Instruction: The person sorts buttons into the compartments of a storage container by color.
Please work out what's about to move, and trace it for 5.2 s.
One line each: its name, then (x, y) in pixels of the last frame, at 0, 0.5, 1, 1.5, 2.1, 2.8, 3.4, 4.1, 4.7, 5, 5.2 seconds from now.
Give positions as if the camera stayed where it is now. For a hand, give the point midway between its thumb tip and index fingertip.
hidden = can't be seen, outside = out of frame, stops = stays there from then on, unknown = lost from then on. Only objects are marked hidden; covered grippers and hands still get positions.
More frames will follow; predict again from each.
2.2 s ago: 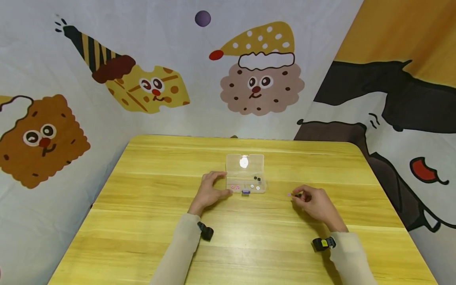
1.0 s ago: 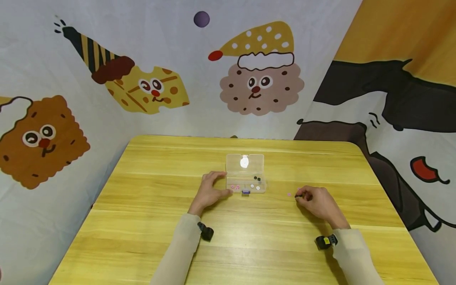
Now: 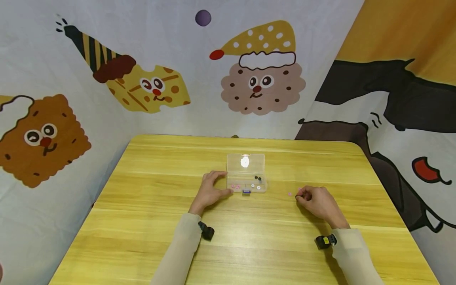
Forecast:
black button: (296, 196) (297, 195) (293, 193) (287, 188) (275, 181) (261, 175) (254, 174) (251, 177) stops
right hand: (300, 198) (299, 198) (294, 196) (289, 191) (277, 184) (263, 178) (256, 176) (258, 175) (272, 177) (280, 178) (285, 181)

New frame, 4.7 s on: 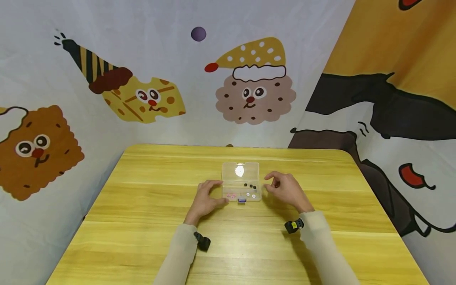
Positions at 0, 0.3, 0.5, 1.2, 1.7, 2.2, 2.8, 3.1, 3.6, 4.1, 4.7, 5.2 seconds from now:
right hand: (266, 184) (274, 185) (279, 188) (286, 199) (286, 204) stops

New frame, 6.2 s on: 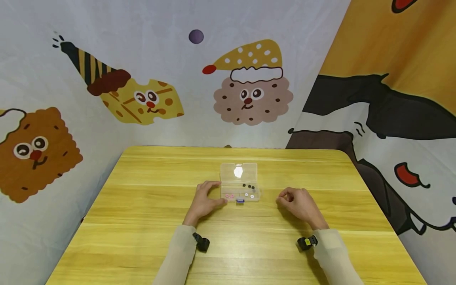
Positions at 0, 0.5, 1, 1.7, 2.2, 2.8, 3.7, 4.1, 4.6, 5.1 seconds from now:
pink button: (278, 197) (270, 193) (260, 189) (243, 187) (237, 189) (234, 190) (233, 194) stops
right hand: (280, 200) (272, 195) (261, 192) (245, 190) (238, 191) (236, 192) (245, 192) (250, 192) (261, 194) (271, 195)

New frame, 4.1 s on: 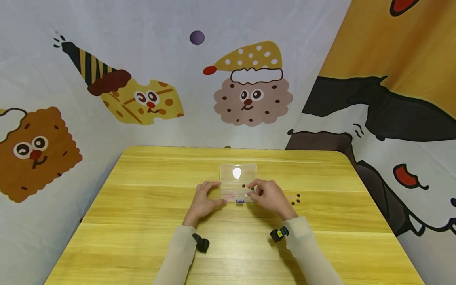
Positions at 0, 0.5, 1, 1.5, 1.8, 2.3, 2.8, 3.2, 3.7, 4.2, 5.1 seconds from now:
right hand: (249, 193) (260, 195) (270, 196) (282, 199) (289, 203) (295, 206) (295, 205) (295, 205) (295, 205) (293, 204) (292, 204)

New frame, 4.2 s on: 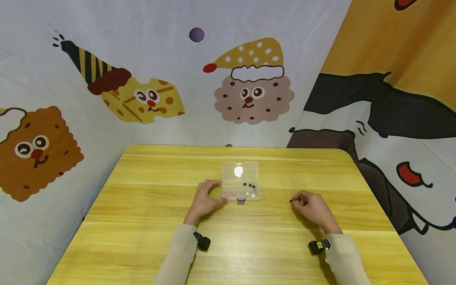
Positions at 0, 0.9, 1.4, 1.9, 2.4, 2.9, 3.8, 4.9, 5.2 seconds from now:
black button: (291, 201) (290, 201) (290, 200) (286, 197) (284, 197) (283, 197) (282, 196) (266, 185) (259, 182)
right hand: (295, 203) (294, 202) (294, 203) (291, 201) (287, 200) (286, 200) (285, 198) (269, 188) (261, 185)

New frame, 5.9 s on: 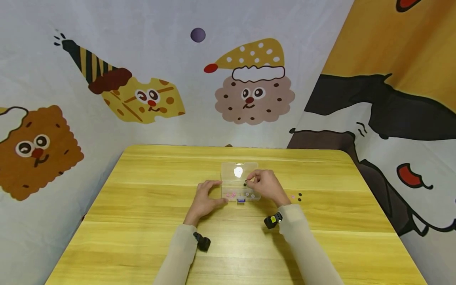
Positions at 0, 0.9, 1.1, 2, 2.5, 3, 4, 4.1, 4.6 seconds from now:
right hand: (248, 183) (250, 182) (252, 182) (268, 184) (282, 190) (291, 196) (303, 202) stops

